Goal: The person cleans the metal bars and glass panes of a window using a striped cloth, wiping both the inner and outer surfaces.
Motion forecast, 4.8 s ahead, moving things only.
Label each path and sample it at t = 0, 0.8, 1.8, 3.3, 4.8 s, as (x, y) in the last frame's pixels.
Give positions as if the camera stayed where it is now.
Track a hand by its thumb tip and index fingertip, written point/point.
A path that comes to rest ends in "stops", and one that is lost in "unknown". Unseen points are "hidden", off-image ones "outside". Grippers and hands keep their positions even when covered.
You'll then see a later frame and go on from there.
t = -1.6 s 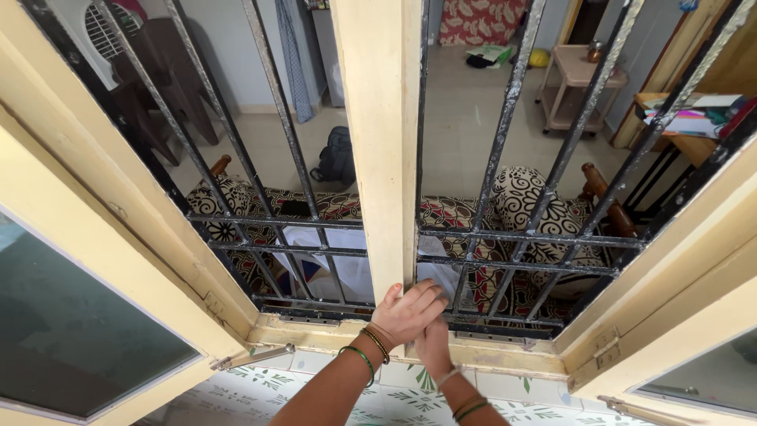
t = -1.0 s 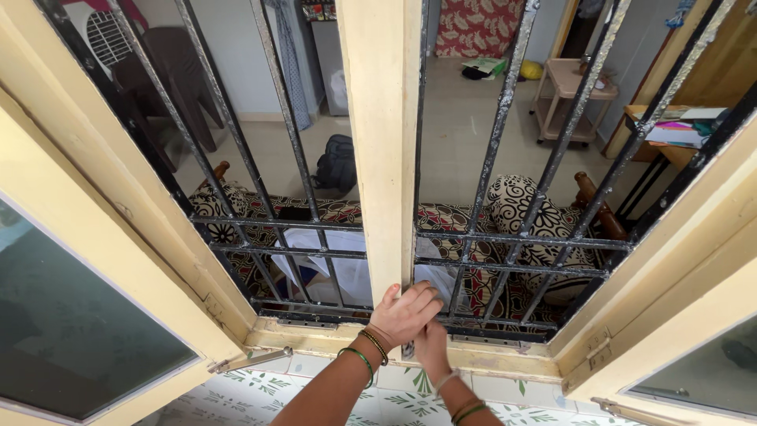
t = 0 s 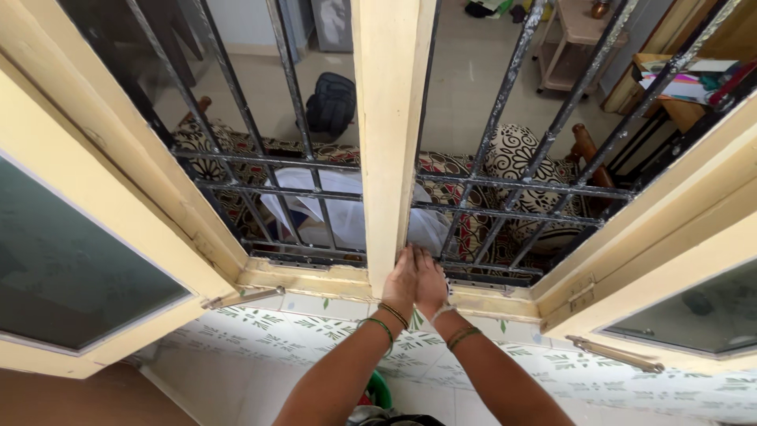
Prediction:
black and white striped cloth: (446, 285) (433, 277) (439, 285) (472, 267) (528, 268)
left hand: (412, 277)/(416, 249) (402, 319)/(405, 291) (410, 324)/(411, 292) (475, 280)/(481, 267) (531, 290)/(537, 271)
right hand: (411, 273)/(413, 247) (421, 298)/(412, 272) (442, 296)/(429, 279) (481, 317)/(484, 293) (532, 347)/(522, 321)

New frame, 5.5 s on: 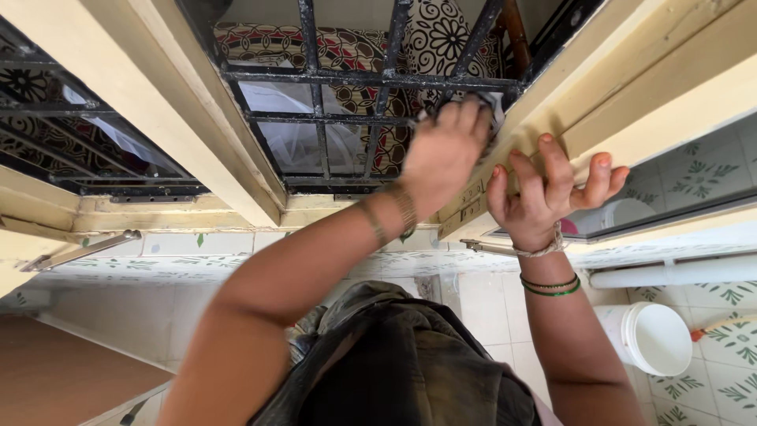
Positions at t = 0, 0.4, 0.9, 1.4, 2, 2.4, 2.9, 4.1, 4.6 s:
black and white striped cloth: (473, 110) (454, 125) (482, 118) (486, 122) (569, 60) (567, 46) outside outside (603, 55)
left hand: (466, 142)/(474, 112) (424, 149)/(444, 122) (476, 142)/(477, 113) (492, 162)/(484, 110) (539, 130)/(558, 37) (570, 60)/(564, 6) (638, 5)/outside (651, 47)/outside (605, 115)/(648, 34)
right hand: (501, 169)/(513, 163) (504, 171)/(514, 165) (498, 169)/(513, 163) (505, 169)/(513, 163) (502, 167)/(517, 167) (505, 166)/(512, 172) (497, 174)/(510, 170) (486, 179)/(503, 176) (498, 179)/(513, 173)

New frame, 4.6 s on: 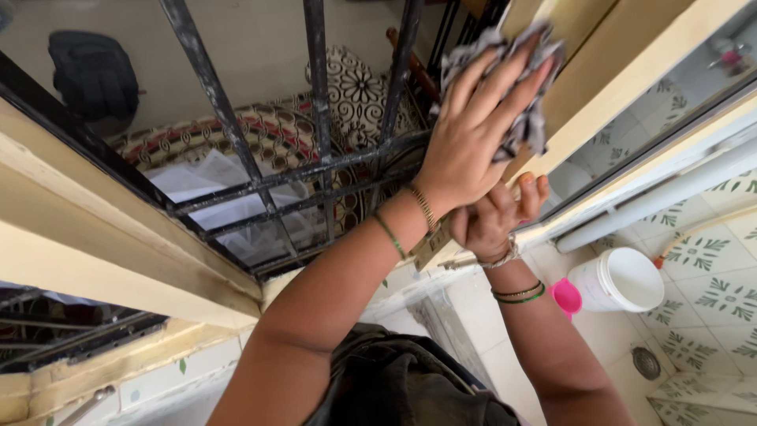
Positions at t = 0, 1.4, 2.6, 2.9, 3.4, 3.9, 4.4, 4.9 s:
black and white striped cloth: (511, 85) hidden hidden (261, 181) (297, 181) (255, 142) (181, 74) (132, 224)
left hand: (530, 127)/(540, 65) (226, 226)/(202, 187) (261, 242)/(213, 207) (248, 232)/(206, 211) (216, 206)/(196, 207) (211, 216)/(200, 220) (253, 245)/(197, 236) (298, 292)/(223, 260)
right hand: (462, 198)/(473, 190) (222, 206)/(218, 178) (217, 208)/(209, 178) (257, 212)/(250, 206) (308, 207)/(288, 198) unknown

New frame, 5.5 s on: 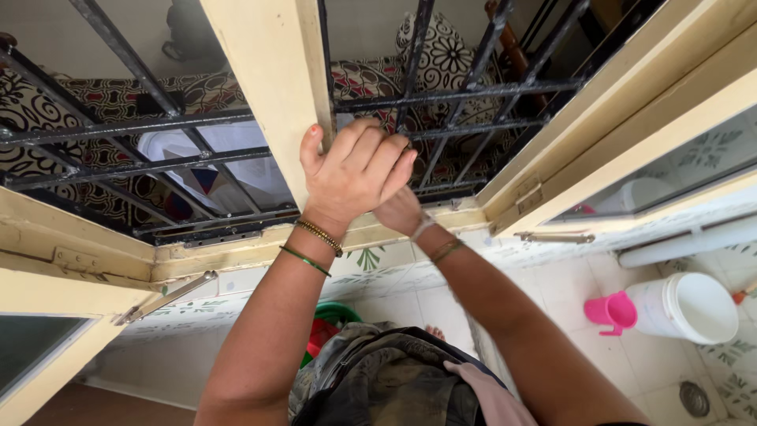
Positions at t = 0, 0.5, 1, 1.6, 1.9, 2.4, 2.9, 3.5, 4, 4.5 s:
black and white striped cloth: (449, 185) (490, 227) (579, 174) (751, 72) (699, 159) outside (735, 105) (701, 122) outside (663, 155)
cream-framed glass window shutter: (668, 166) (668, 166) outside outside outside outside outside outside outside outside
left hand: (411, 145)/(396, 138) (406, 150)/(396, 149) (623, 216)/(618, 190) (721, 101)/(747, 67) (698, 104)/(730, 75) (697, 113)/(735, 79) (685, 113)/(720, 82) (691, 108)/(728, 74) (686, 110)/(722, 76) (692, 107)/(736, 72)
right hand: (371, 198)/(363, 183) (501, 223)/(511, 210) (550, 181)/(566, 169) (723, 102)/(732, 92) (695, 176)/(700, 166) (707, 110)/(746, 74) outside (638, 142)/(679, 110) outside (632, 170)/(655, 146)

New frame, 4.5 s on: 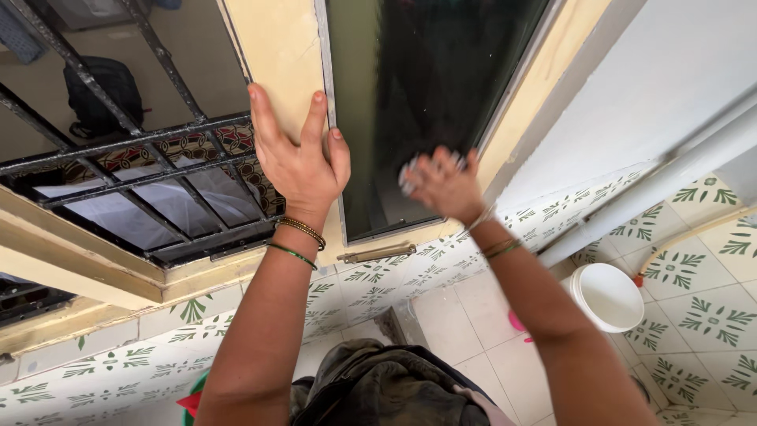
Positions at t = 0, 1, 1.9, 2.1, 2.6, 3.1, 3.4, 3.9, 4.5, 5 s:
black and white striped cloth: (423, 173) (485, 74) (373, 236) (438, 218) (505, 176) (532, 306) (430, 335) (167, 408) outside (70, 209)
cream-framed glass window shutter: (426, 101) (400, 128) (422, 146) (418, 147) (419, 127) (470, 167) (450, 205) outside outside outside
left hand: (328, 128)/(316, 91) (339, 126)/(326, 94) (345, 131)/(329, 102) (346, 131)/(328, 103) (343, 124)/(322, 90) (338, 171)/(302, 119) outside/(284, 410) outside outside outside
right hand: (409, 192)/(404, 166) (504, 86)/(512, 45) (380, 245)/(377, 235) (438, 231)/(431, 220) (518, 155)/(507, 152) (533, 270)/(526, 255) (409, 399)/(418, 360) (172, 408)/(169, 392) outside (43, 227)/(31, 171)

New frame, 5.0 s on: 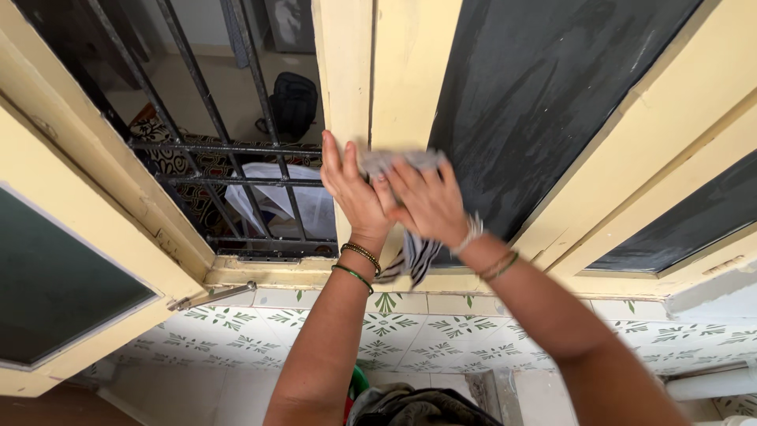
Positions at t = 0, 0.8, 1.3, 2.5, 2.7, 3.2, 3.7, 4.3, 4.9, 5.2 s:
black and white striped cloth: (408, 201) (452, 144) (428, 211) (485, 224) (476, 234) (542, 123) (441, 237) (493, 122) (495, 152) (520, 134)
left hand: (377, 170)/(347, 141) (368, 166)/(343, 137) (369, 166)/(349, 136) (410, 148)/(412, 116) (411, 149)/(420, 119) (426, 165)/(421, 127) (435, 170)/(433, 127) (434, 168)/(430, 130) (426, 167)/(421, 133) (426, 164)/(425, 136)
right hand: (387, 208)/(395, 168) (440, 72)/(461, 11) (413, 208)/(415, 182) (446, 203)/(503, 178) (438, 232)/(474, 215) (474, 53)/outside (408, 246)/(411, 223) (442, 137)/(491, 98) (437, 166)/(495, 124) (471, 128)/(543, 85)

